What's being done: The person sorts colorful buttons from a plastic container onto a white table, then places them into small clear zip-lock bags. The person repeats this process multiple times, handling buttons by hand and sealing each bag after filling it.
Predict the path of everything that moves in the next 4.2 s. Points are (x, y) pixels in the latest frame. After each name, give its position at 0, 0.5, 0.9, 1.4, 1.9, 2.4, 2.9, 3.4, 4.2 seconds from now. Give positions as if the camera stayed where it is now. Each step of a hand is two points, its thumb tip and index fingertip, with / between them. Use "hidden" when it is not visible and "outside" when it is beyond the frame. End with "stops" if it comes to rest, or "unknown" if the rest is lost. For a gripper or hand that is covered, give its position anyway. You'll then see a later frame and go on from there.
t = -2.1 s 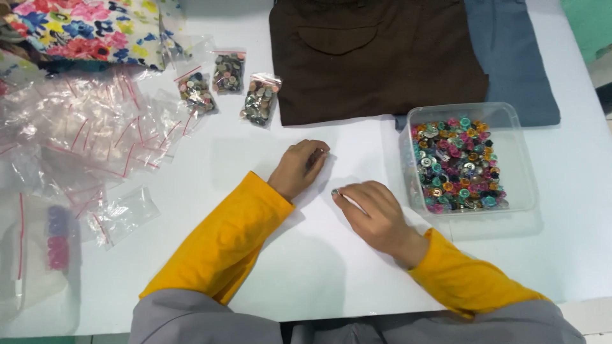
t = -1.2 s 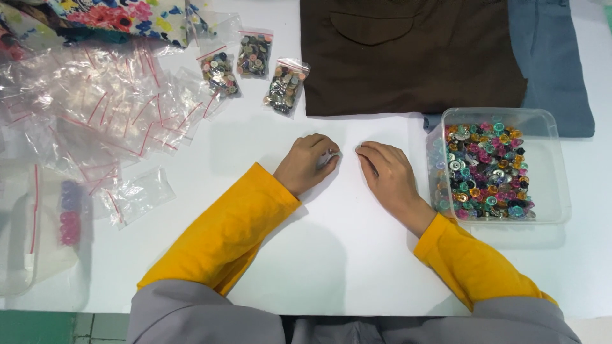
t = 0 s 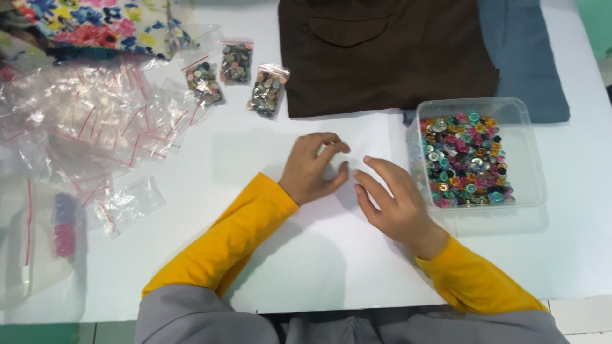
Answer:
shiny silver round button: hidden hidden hidden (468, 138) (465, 140) (459, 125) (453, 129) (452, 132) (421, 150)
left hand: (345, 163)/(348, 149) (434, 147)/(438, 152) (435, 146)/(429, 148) (437, 138)/(448, 125) (461, 142)/(458, 136) (456, 130)/(462, 120) (452, 136)/(459, 124) (450, 141)/(458, 128) (421, 156)/(430, 144)
right hand: (357, 186)/(352, 173) (450, 170)/(452, 142) (455, 155)/(452, 147) (472, 146)/(464, 138) (463, 150)/(464, 141) (451, 152)/(444, 139) (480, 146)/(470, 131) (456, 150)/(448, 142) (479, 133)/(481, 126)

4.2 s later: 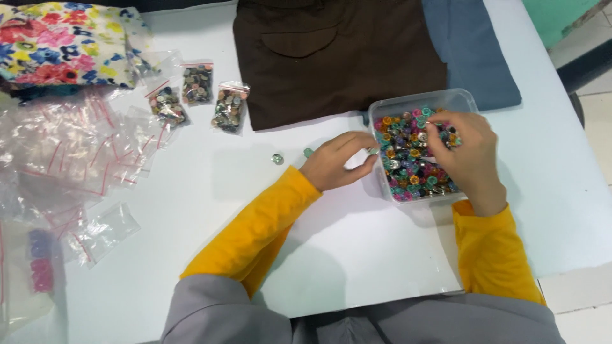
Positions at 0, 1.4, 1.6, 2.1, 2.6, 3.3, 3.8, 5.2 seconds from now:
shiny silver round button: (373, 150) (217, 171) (217, 168) (213, 170) hidden hidden (216, 169) (225, 163)
shiny silver round button: (428, 124) (249, 167) stops
left hand: (374, 156)/(379, 143) (224, 172)/(222, 169) (224, 172)/(222, 168) (222, 174)/(218, 164) (248, 178)/(239, 158) (238, 176)/(232, 154) (227, 173)/(224, 158) (388, 160)/(390, 155)
right hand: (428, 128)/(428, 121) (245, 172)/(244, 172) (246, 170)/(244, 170) (264, 164)/(261, 152) (266, 161)/(266, 157) (295, 160)/(292, 148) (297, 161)/(294, 149) (401, 163)/(398, 150)

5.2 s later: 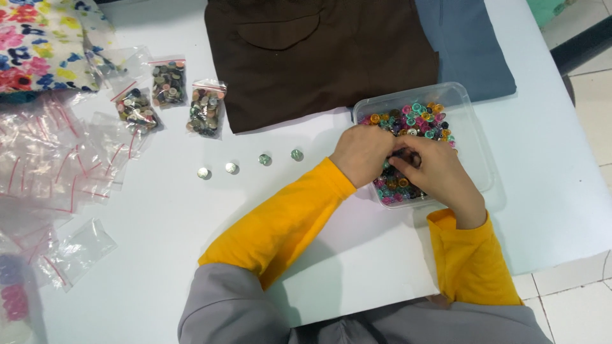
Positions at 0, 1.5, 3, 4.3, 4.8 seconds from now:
silver-green round button: hidden hidden hidden (278, 190) (270, 174)
silver-green round button: hidden hidden hidden (297, 227) (298, 175)
left hand: (378, 158)/(381, 153) (382, 144)/(395, 135) (384, 141)/(396, 121) (282, 199)/(276, 186) (268, 182)/(269, 174)
right hand: (393, 163)/(389, 149) (398, 163)/(394, 146) (416, 142)/(410, 120) (297, 236)/(290, 233) (292, 183)/(292, 179)

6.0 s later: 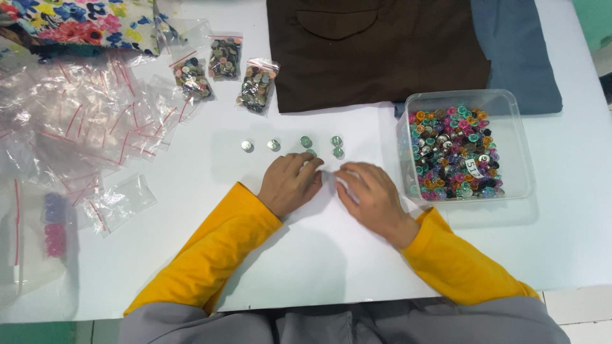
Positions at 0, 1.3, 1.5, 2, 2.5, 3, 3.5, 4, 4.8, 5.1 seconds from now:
left hand: (320, 173)/(320, 161) (426, 135)/(425, 134) (429, 132)/(432, 125) (426, 134)/(435, 126) (428, 134)/(442, 117) (431, 140)/(438, 130) (426, 142)/(435, 137) (426, 137)/(430, 135) (422, 144)/(429, 140) (425, 150)/(428, 145)
right hand: (337, 183)/(335, 173) (447, 155)/(445, 136) (453, 149)/(443, 131) (466, 130)/(447, 127) (468, 129)/(455, 121) (469, 132)/(462, 114) (454, 145)/(450, 127) (457, 140)/(447, 136) (491, 123)/(470, 120) (501, 125)/(480, 114)

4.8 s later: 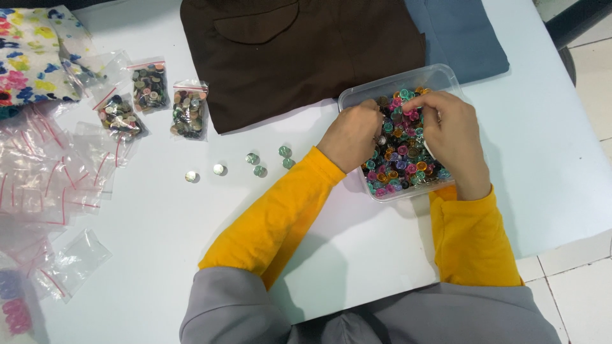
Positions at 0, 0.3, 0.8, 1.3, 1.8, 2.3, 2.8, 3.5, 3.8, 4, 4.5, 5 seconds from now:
left hand: (367, 138)/(373, 132) (370, 144)/(372, 138) (365, 135)/(382, 113) (366, 141)/(372, 126) (366, 144)/(370, 138) (372, 133)/(373, 121) (377, 126)/(382, 115) (368, 122)/(377, 112) (368, 122)/(377, 114) (368, 122)/(378, 113) (369, 122)/(384, 108) (363, 121)/(381, 113)
right hand: (425, 106)/(404, 107) (436, 106)/(414, 97) (398, 145)/(387, 104) (417, 111)/(406, 97) (396, 134)/(387, 125) (400, 126)/(393, 114) (410, 111)/(402, 98) (385, 130)/(380, 129) (396, 124)/(387, 120) (413, 115)/(400, 99) (386, 154)/(383, 143) (409, 113)/(398, 102)

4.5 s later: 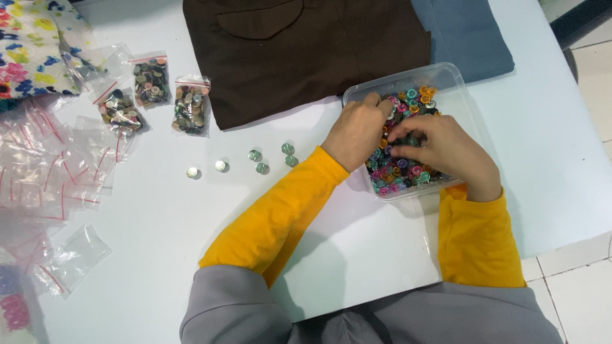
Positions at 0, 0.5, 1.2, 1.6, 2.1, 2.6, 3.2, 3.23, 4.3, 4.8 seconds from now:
shiny metallic round button: hidden hidden hidden hidden hidden hidden (414, 125) (415, 124) (407, 128) (400, 116)
right hand: (392, 154)/(389, 142) (417, 112)/(405, 101) (407, 134)/(399, 120) (401, 134)/(396, 128) (408, 114)/(403, 117) (394, 167)/(396, 124) (407, 138)/(398, 117) (408, 136)/(397, 117) (407, 135)/(400, 124) (406, 113)/(402, 106)

